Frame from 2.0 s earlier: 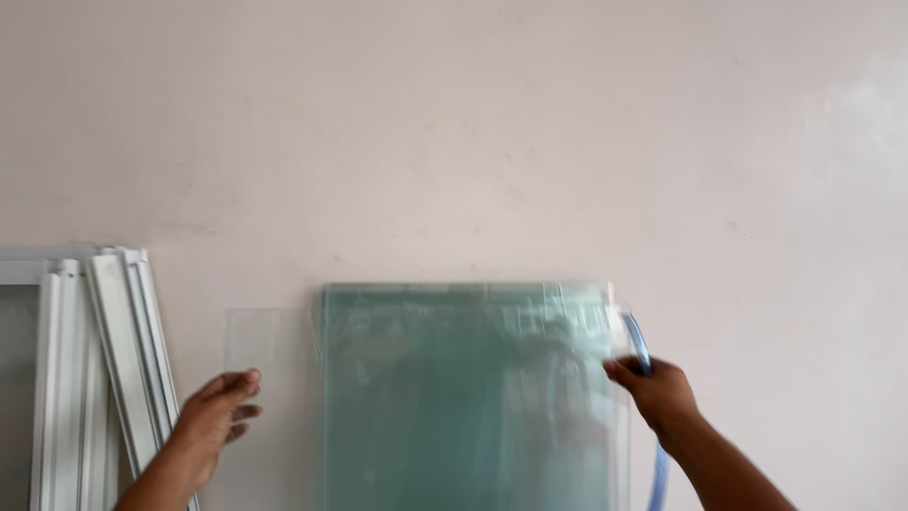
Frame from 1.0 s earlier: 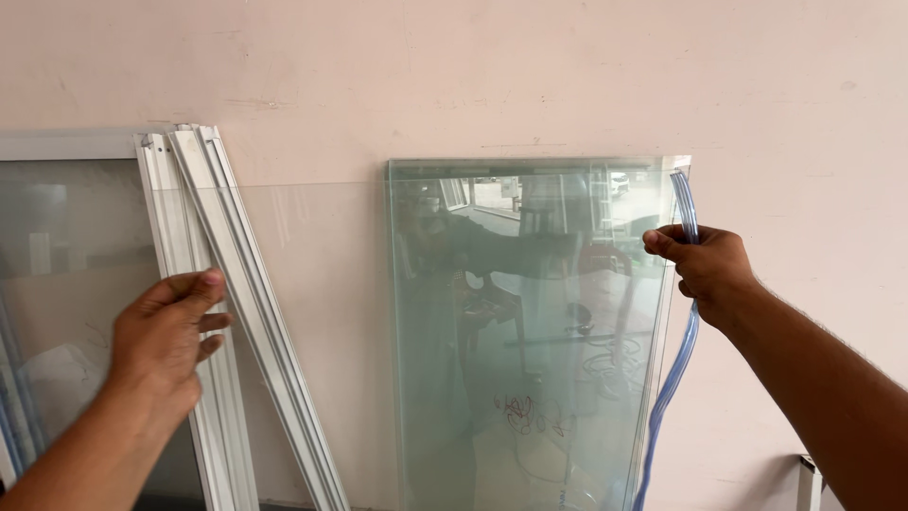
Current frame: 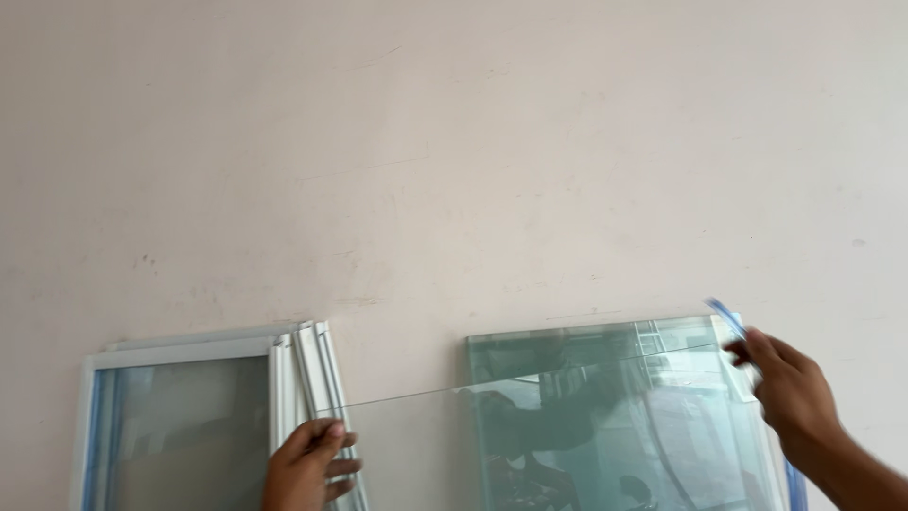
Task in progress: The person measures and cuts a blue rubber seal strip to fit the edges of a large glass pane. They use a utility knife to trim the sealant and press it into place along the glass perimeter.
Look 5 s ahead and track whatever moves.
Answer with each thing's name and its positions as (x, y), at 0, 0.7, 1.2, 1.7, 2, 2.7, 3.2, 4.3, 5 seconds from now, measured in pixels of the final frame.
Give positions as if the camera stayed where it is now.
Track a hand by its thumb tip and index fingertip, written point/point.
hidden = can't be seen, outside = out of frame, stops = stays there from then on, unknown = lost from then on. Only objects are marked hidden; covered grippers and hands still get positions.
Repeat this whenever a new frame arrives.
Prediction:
clear glass pane: (539, 447) (544, 442) (539, 450) (548, 455) (553, 456) (567, 461) (569, 468) (555, 479) (564, 481)
blue rubber seal strip: (773, 397) (446, 410) (445, 418) (449, 430) (451, 443) (448, 457) (533, 398) (516, 428) (556, 385)
left hand: (342, 424)/(347, 428) (334, 428)/(311, 392) (333, 433)/(319, 393) (331, 436)/(327, 400) (336, 436)/(329, 404) (383, 456)/(347, 388) (381, 475)/(336, 449) (311, 429)/(305, 409) (414, 492)/(377, 444)
right hand: (748, 334)/(726, 353) (354, 406)/(349, 395) (344, 407)/(339, 398) (353, 411)/(351, 400) (351, 416)/(346, 407) (353, 421)/(353, 417) (432, 390)/(439, 399) (413, 411)/(414, 412) (470, 385)/(470, 386)

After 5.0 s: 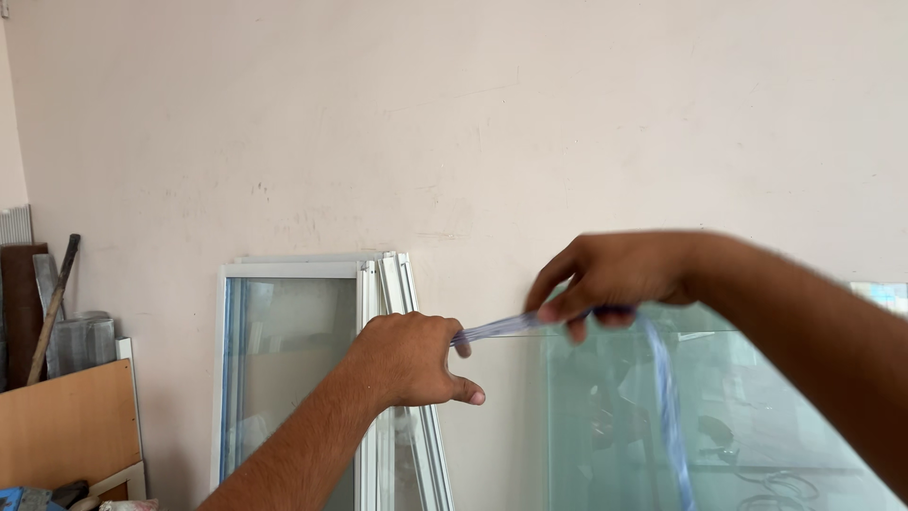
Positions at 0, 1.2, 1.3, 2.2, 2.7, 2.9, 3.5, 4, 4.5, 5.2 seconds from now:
clear glass pane: (638, 423) (639, 438) (645, 437) (624, 454) (620, 441) (631, 437) (621, 433) (651, 420) (644, 443) (632, 451)
blue rubber seal strip: (641, 324) (633, 310) (620, 293) (731, 314) (681, 313) (683, 312) (650, 322) (617, 328) (622, 336) (634, 334)
left hand: (479, 407)/(447, 360) (550, 391)/(493, 364) (554, 398)/(486, 374) (612, 405)/(537, 377) (666, 400)/(593, 347) (654, 396)/(594, 331) (650, 392)/(602, 338) (527, 378)/(467, 322) (501, 342)/(450, 351) (557, 326)/(506, 333)
right hand: (544, 312)/(543, 315) (640, 302)/(644, 312) (635, 286)/(643, 287) (771, 305)/(777, 318) (718, 313)/(707, 305) (718, 311)/(704, 308) (661, 335)/(646, 325) (653, 338)/(639, 326) (662, 347)/(644, 332) (667, 344)/(649, 332)

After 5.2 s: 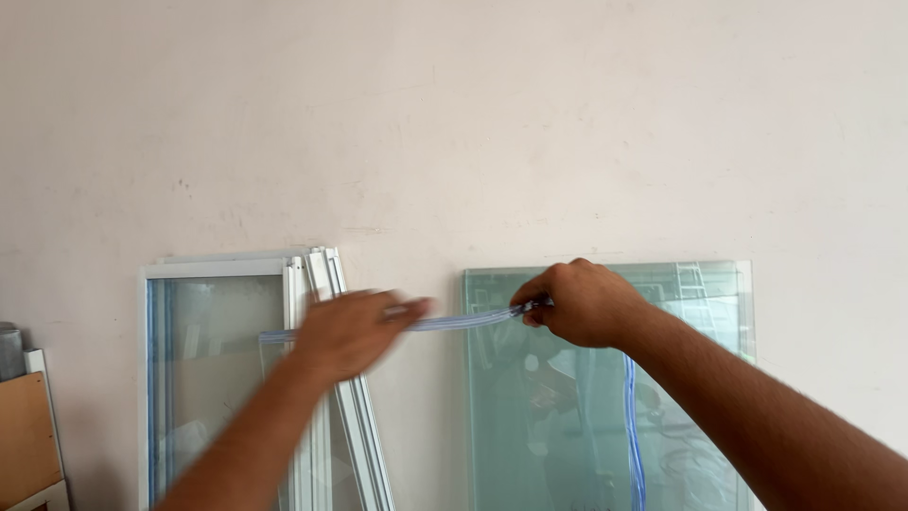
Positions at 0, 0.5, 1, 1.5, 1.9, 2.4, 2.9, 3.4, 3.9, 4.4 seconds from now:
clear glass pane: (499, 414) (496, 397) (484, 394) (478, 391) (486, 392) (505, 401) (493, 397) (483, 380) (482, 379) (507, 379)
blue rubber seal strip: (504, 314) (550, 309) (564, 296) (585, 299) (602, 310) (638, 292) (639, 301) (555, 319) (564, 318) (602, 312)
left hand: (431, 310)/(400, 320) (561, 371)/(524, 295) (563, 368)/(522, 314) (601, 361)/(552, 311) (603, 363)/(558, 326) (663, 358)/(605, 326) (658, 365)/(597, 337) (695, 360)/(646, 304) (719, 357)/(646, 338) (754, 351)/(696, 309)
right hand: (529, 320)/(519, 311) (578, 320)/(585, 310) (615, 282)/(615, 279) (626, 295)/(625, 290) (726, 298)/(723, 313) (700, 280)/(703, 278) (733, 278)/(734, 284) (751, 277)/(742, 282) (757, 284)/(751, 280) (775, 288)/(756, 283)

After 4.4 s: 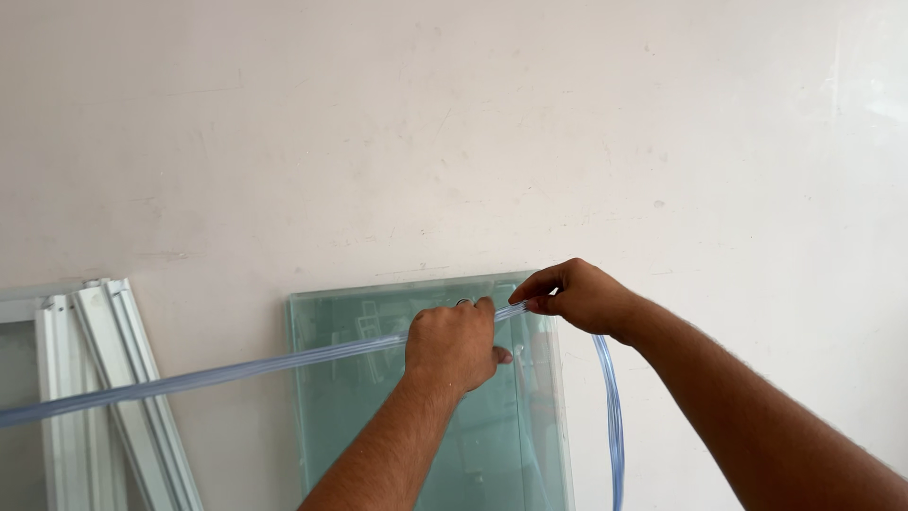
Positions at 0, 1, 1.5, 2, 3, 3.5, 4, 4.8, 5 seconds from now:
clear glass pane: (270, 433) hidden hidden hidden (340, 364) (304, 399) (297, 393) (257, 409) (262, 415)
blue rubber seal strip: (383, 343) hidden hidden hidden (358, 333) (350, 351) (344, 349) (327, 355) (331, 353)
black knife blade: hidden hidden (603, 459) (572, 398) (513, 284) (503, 320) (500, 321) (513, 317) (502, 306)
right hand: (528, 307)/(517, 303) (568, 301)/(577, 292) (572, 327)/(576, 321) (583, 329)/(583, 324) (525, 303)/(522, 294) (523, 362)/(528, 334) (523, 356)/(527, 349) (528, 326)/(534, 345) (517, 318)/(529, 336)

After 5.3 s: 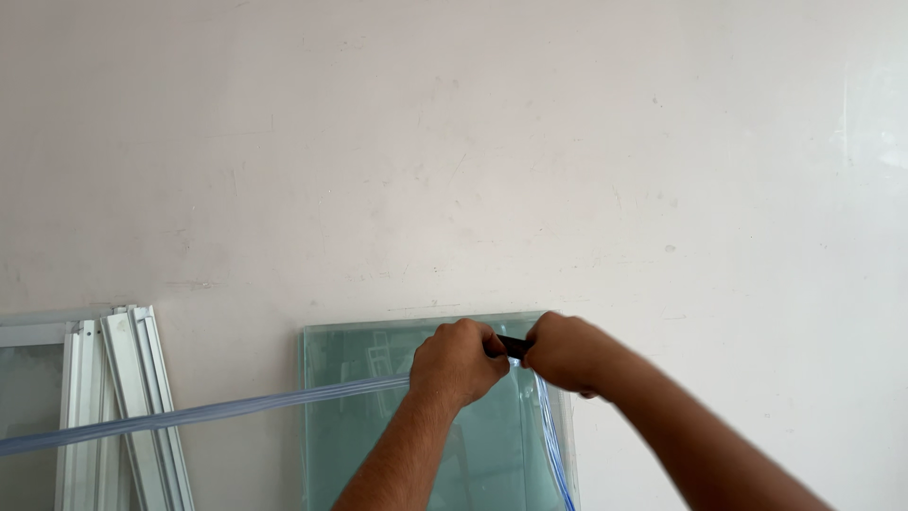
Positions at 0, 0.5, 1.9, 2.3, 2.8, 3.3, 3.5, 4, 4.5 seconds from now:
black knife blade: (514, 346) (514, 343) (530, 289) (521, 354) (514, 353) (523, 365) (511, 347) (521, 346) (513, 344)
right hand: (533, 356)/(548, 377) (533, 356)/(537, 369) (548, 314)/(542, 324) (537, 388)/(539, 361) (530, 381)/(529, 359) (543, 379)/(537, 375) (528, 363)/(525, 367) (545, 355)/(551, 375) (547, 355)/(555, 372)

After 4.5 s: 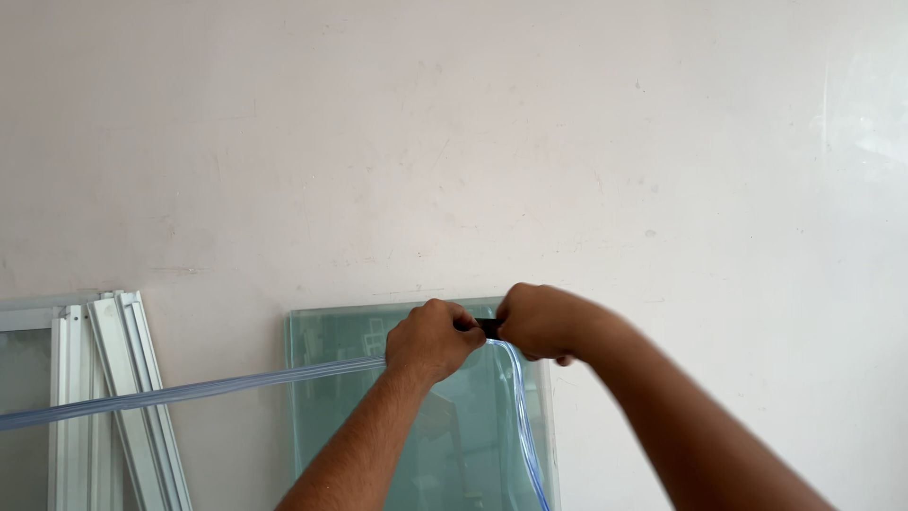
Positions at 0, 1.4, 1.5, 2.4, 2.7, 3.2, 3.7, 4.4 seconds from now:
clear glass pane: (255, 443) (254, 448) (250, 449) (264, 438) (263, 444) (264, 450) (237, 453) (272, 458)
blue rubber seal strip: (333, 369) (332, 371) (329, 377) (340, 370) (337, 372) (342, 366) (289, 377) (317, 369)
black knife blade: (487, 328) (483, 326) (485, 333) (509, 317) (512, 333) (530, 331) (482, 332) (483, 326)
left hand: (483, 343)/(470, 343) (481, 339)/(470, 338) (480, 339)/(469, 338) (486, 397)/(469, 335) (487, 402)/(480, 334) (477, 398)/(458, 356) (428, 399)/(390, 343) (240, 415)/(169, 375)
right hand: (519, 338)/(526, 354) (511, 340)/(518, 355) (512, 341)/(519, 359) (510, 342)/(509, 341) (517, 346)/(514, 344) (516, 348)/(506, 342) (479, 341)/(468, 339) (482, 338)/(474, 342)

